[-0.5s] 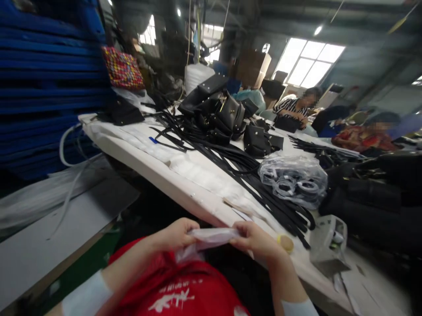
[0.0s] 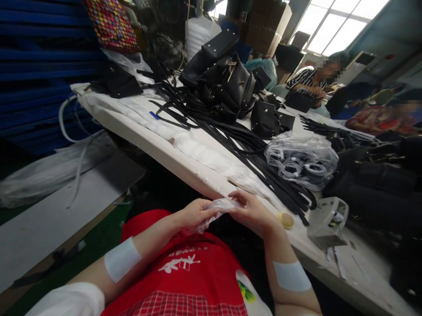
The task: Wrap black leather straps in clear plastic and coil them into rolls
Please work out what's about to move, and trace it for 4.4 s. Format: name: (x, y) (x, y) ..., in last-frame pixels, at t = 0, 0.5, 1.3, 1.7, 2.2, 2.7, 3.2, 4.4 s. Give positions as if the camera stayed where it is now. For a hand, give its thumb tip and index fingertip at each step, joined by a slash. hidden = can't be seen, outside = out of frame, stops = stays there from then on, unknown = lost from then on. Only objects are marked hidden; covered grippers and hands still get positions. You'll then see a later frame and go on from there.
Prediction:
clear plastic sleeve: (216, 209) (215, 202) (213, 206) (213, 212) (234, 226) (235, 214) (228, 208) (217, 203)
left hand: (223, 211)/(216, 220) (217, 206)/(216, 211) (216, 204)/(215, 197) (219, 201)/(220, 204) (234, 231)/(232, 236) (238, 220)/(240, 224) (230, 216)/(223, 228) (222, 215)/(223, 220)
right hand: (229, 208)/(230, 198) (224, 194)/(217, 195) (212, 209)/(210, 212) (214, 210)/(213, 209) (234, 211)/(232, 216) (249, 216)/(246, 211) (226, 212)/(231, 219) (221, 211)/(223, 215)

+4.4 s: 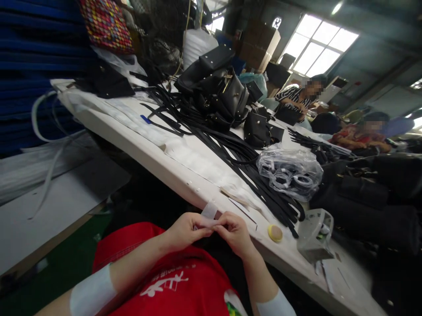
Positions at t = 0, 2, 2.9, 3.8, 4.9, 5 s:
clear plastic sleeve: (209, 218) (173, 183) (152, 211) (176, 200) (192, 236) (192, 231)
black leather strap: hidden (198, 142) (230, 151) (210, 178) stops
left hand: (214, 232)/(214, 237) (180, 190)/(188, 191) (164, 201)/(164, 207) (189, 186)/(192, 192) (193, 244)/(197, 258) (196, 242)/(198, 255)
right hand: (213, 227)/(215, 231) (201, 152)/(201, 155) (310, 102)/(309, 114) (224, 162)/(223, 181) (221, 186)/(202, 189) (202, 203)/(190, 201)

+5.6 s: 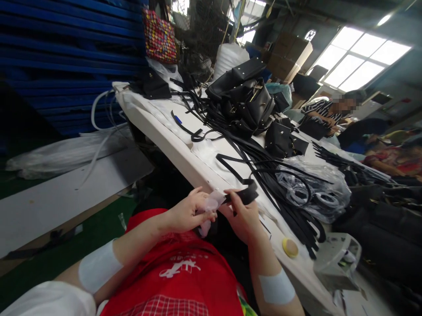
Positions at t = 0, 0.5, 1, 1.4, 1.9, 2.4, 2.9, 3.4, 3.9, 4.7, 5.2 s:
clear plastic sleeve: (210, 211) (206, 211) (208, 214) (206, 218) (206, 218) (199, 224) (202, 228) (209, 231) (217, 212) (202, 227) (198, 225)
black leather strap: (237, 174) (238, 178) (240, 178) (249, 172) (245, 172) (230, 173) (231, 167) (240, 157) (242, 153) (232, 157) (230, 156)
left hand: (216, 217)/(215, 223) (213, 220)/(209, 229) (218, 218)/(212, 226) (220, 216)/(211, 225) (219, 211)/(214, 220) (216, 217)/(208, 221) (221, 227)/(214, 228) (225, 214)/(223, 226) (222, 204)/(222, 207) (229, 201)/(229, 211) (220, 196)/(217, 210)
right hand: (231, 196)/(226, 194) (240, 192)/(234, 188) (221, 200)/(215, 195) (232, 186)/(222, 188) (220, 193)/(211, 194) (286, 185)/(261, 187) (273, 183)/(245, 186) (263, 180)/(239, 197) (258, 189)/(224, 190) (252, 187)/(229, 191) (229, 195)/(226, 193)

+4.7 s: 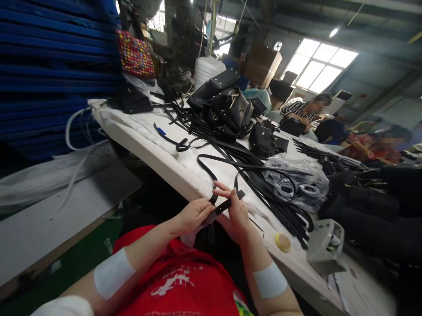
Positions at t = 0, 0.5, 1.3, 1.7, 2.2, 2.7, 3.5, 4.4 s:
clear plastic sleeve: (191, 235) (187, 235) (189, 242) (196, 238) (203, 230) (197, 236) (195, 236) (201, 229)
black leather strap: (214, 162) (213, 161) (214, 177) (217, 176) (228, 195) (229, 196) (225, 198) (226, 194)
left hand: (216, 205)/(217, 215) (207, 201)/(206, 216) (210, 217)/(204, 214) (207, 212)/(210, 229) (212, 208)/(211, 225) (217, 204)/(214, 219) (214, 201)/(213, 217) (213, 202)/(210, 216)
right hand: (235, 188)/(214, 195) (216, 199)/(214, 198) (210, 207)/(206, 211) (209, 210)/(209, 211) (241, 175)/(236, 180) (242, 172)/(238, 175) (242, 166)/(239, 171) (243, 164)/(239, 168)

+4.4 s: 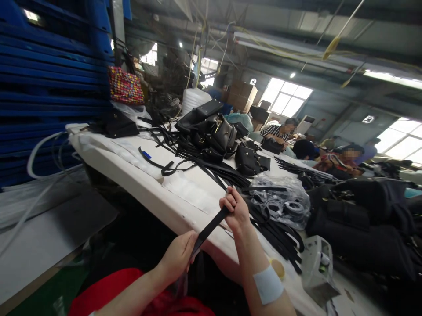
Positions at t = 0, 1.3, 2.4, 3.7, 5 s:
clear plastic sleeve: (187, 268) (208, 290) (204, 264) (199, 253) (189, 256)
black leather strap: (214, 222) (228, 253) (215, 241) (220, 206) (221, 199)
left hand: (200, 232)/(197, 249) (208, 290)/(205, 314) (207, 241)/(209, 263) (213, 206)/(213, 225) (224, 179)/(225, 201)
right hand: (229, 189)/(226, 192) (230, 215)/(229, 222) (226, 207)/(218, 213) (236, 171)/(229, 179) (225, 163)/(211, 176)

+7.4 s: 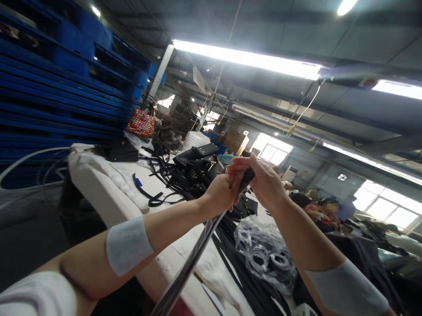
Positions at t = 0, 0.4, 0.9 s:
clear plastic sleeve: (193, 257) (159, 261) (103, 291)
black leather strap: (212, 226) (177, 231) (175, 233)
left hand: (244, 170)/(242, 191) (221, 173)/(215, 193) (197, 214)/(188, 223)
right hand: (254, 153)/(239, 161) (193, 246)/(180, 223) (202, 204)/(199, 208)

